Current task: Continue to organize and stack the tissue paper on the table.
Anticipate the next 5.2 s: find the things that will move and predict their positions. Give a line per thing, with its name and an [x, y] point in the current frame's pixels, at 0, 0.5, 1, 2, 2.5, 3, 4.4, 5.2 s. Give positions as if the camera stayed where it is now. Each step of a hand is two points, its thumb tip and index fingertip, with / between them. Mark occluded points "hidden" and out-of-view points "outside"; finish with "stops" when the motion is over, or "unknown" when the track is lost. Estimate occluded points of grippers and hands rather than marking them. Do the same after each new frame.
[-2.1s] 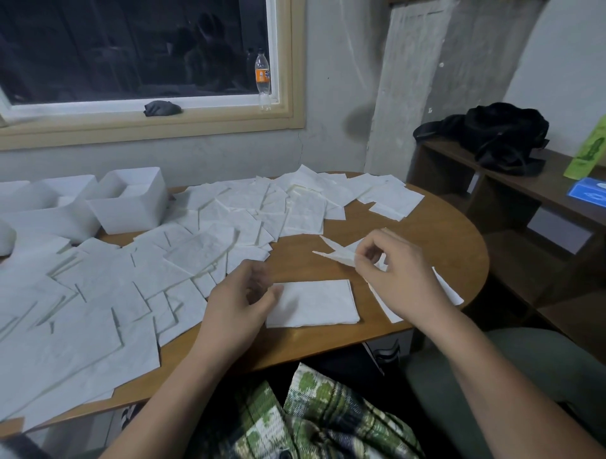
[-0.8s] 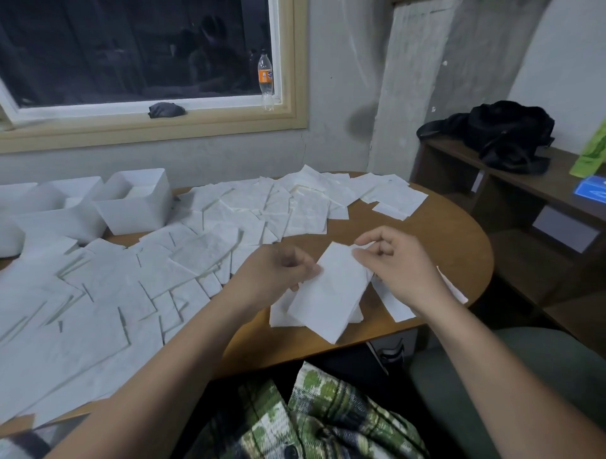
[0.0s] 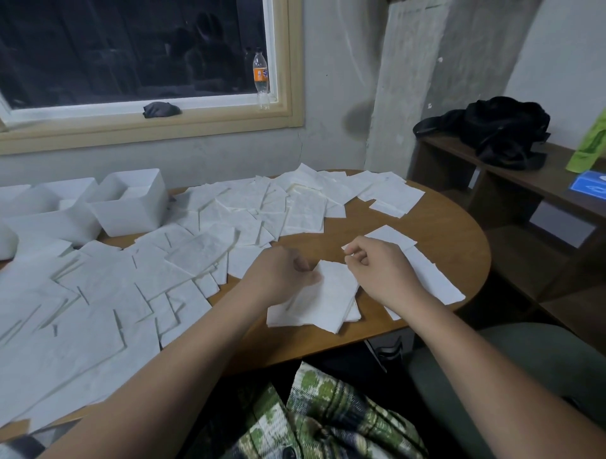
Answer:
folded white tissue: [325, 296] [330, 288] [334, 273] [314, 299] [315, 301] [315, 301] [315, 301] hidden
folded white tissue: [386, 238] [386, 238] [386, 238] [386, 238] [369, 244] [367, 244] [308, 263] [312, 300]
left hand: [316, 271]/[307, 275] [329, 258]/[322, 262] [304, 273]/[302, 278] [283, 278]/[280, 278] [273, 286]/[277, 285] [271, 283]/[274, 287] [267, 271]/[271, 281] [283, 274]/[282, 278]
right hand: [351, 256]/[347, 257] [339, 260]/[340, 241] [351, 240]/[352, 243] [351, 276]/[358, 270] [367, 258]/[371, 257] [373, 257]/[378, 266] [356, 253]/[357, 261] [355, 312]/[371, 331]

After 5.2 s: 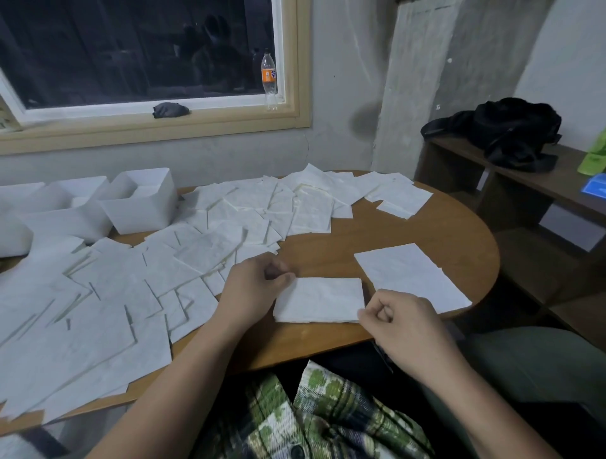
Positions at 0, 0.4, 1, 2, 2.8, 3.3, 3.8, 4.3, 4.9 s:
large white tissue: [411, 277] [411, 277] [411, 281] [429, 278] [420, 289] [420, 297] [401, 260] [330, 283] [323, 296]
left hand: [291, 273]/[290, 277] [287, 277]/[287, 279] [285, 279]/[287, 283] [284, 279]/[286, 282] [285, 279]/[286, 283] [285, 279]/[287, 283] [298, 272]/[298, 268] [295, 275]/[290, 278] [293, 285]/[279, 281]
right hand: [362, 312]/[378, 331] [368, 308]/[382, 323] [417, 338]/[418, 306] [440, 239]/[445, 246] [423, 301]/[423, 296] [449, 335]/[433, 317] [420, 264]/[419, 271] [359, 267]/[376, 276] [352, 286]/[356, 270]

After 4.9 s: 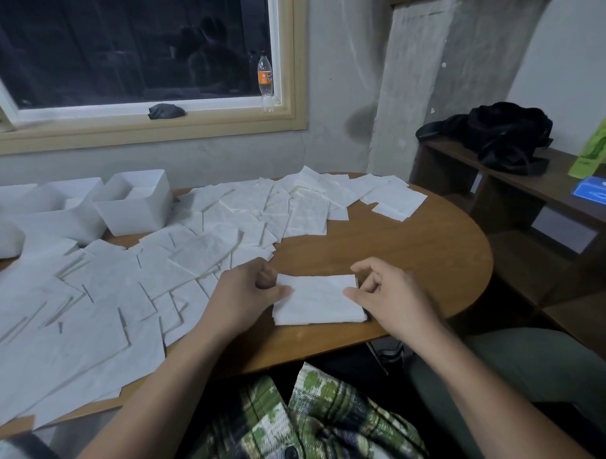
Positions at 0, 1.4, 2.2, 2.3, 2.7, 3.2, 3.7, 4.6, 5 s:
folded white tissue: [397, 197] [397, 218] [389, 253] [389, 253] [369, 238] [325, 252] [316, 294] [319, 299] [319, 299]
folded white tissue: hidden [377, 234] [376, 279] [376, 279] [376, 279] [376, 279] [376, 279] [391, 266] [391, 267]
left hand: [288, 287]/[275, 283] [278, 280]/[273, 277] [278, 280]/[275, 281] [277, 278]/[275, 281] [298, 269]/[292, 254] [298, 269]/[298, 272] [288, 277]/[275, 284] [282, 283]/[276, 276] [280, 279]/[276, 278]
right hand: [347, 288]/[352, 272] [379, 242]/[385, 232] [394, 273]/[393, 283] [396, 269]/[395, 279] [390, 231]/[389, 237] [366, 231]/[363, 238] [356, 297]/[359, 288] [392, 291]/[394, 286] [400, 285]/[399, 290]

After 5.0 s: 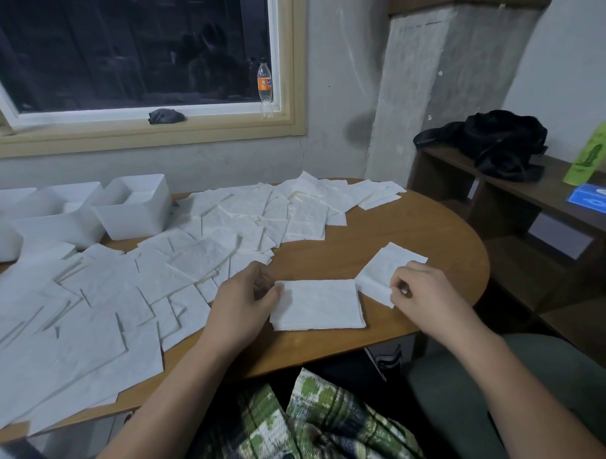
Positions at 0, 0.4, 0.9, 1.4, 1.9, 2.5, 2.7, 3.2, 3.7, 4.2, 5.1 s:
folded white tissue: [388, 273] [386, 272] [383, 245] [314, 254] [312, 293] [318, 303] [318, 303] [318, 303] [318, 303] hidden hidden
folded white tissue: hidden hidden [383, 275] [383, 275] [383, 275] [383, 275] [386, 276] [379, 257] [303, 267] [316, 296] [318, 303]
left hand: [279, 284]/[274, 283] [280, 283]/[276, 284] [286, 268]/[284, 266] [293, 264]/[299, 262] [289, 284]/[286, 286] [278, 289]/[271, 274] [272, 286]/[270, 275] [278, 283]/[274, 275] [292, 273]/[288, 252] [298, 281]/[289, 271] [304, 300]/[292, 288]
right hand: [398, 290]/[397, 296] [393, 291]/[400, 294] [393, 258]/[400, 262] [358, 252]/[362, 255] [348, 298]/[354, 289] [375, 301]/[377, 300] [382, 305]/[382, 295] [382, 267]/[387, 274] [328, 255]/[329, 261] [347, 290]/[357, 272] [344, 307]/[359, 286]

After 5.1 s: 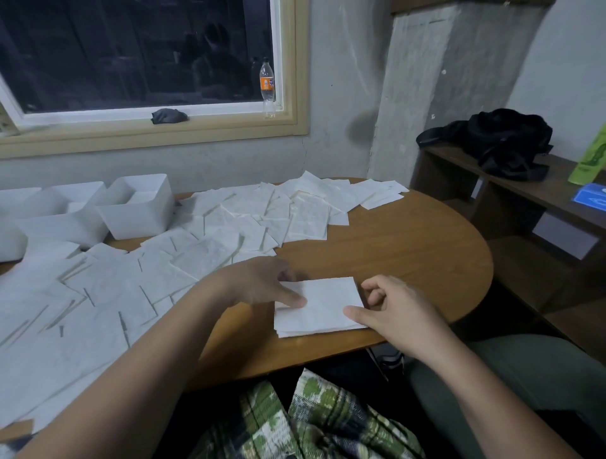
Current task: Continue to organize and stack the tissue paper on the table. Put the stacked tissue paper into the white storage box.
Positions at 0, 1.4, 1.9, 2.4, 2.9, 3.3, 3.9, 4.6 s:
stack of white tissues: [319, 307] [316, 286] [321, 285] [320, 288] [320, 290] [284, 244] [122, 192] outside
left hand: [306, 300]/[294, 288] [284, 243]/[291, 254] [284, 251]/[298, 257] [286, 245]/[296, 255] [302, 279]/[295, 260] [260, 230]/[258, 228] [95, 198]/[92, 196] outside
right hand: [346, 307]/[361, 286] [347, 252]/[345, 271] [356, 248]/[358, 275] [355, 253]/[346, 261] [336, 290]/[343, 273] [301, 225]/[308, 232] [130, 165]/[146, 174] outside/[7, 178]

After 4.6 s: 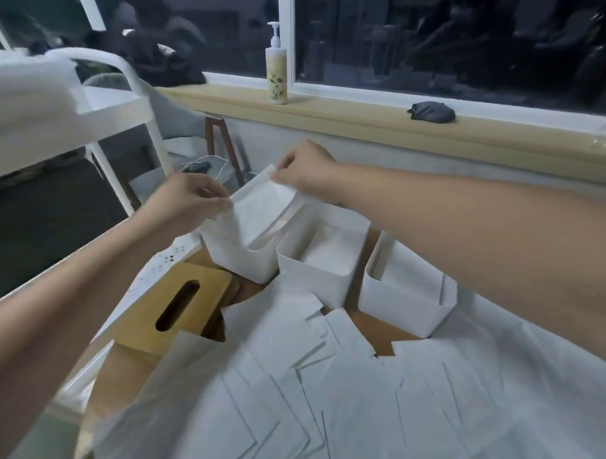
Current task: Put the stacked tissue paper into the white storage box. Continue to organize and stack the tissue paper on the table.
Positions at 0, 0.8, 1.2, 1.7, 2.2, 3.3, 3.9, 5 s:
stack of white tissues: [258, 208] [262, 228] [262, 228] hidden hidden hidden hidden hidden
left hand: [232, 199]/[232, 199] [248, 217]/[243, 203] [401, 225]/[398, 216] outside outside outside outside/[566, 291] outside
right hand: [275, 177]/[284, 181] [281, 191]/[278, 189] [429, 221]/[429, 224] outside outside unknown

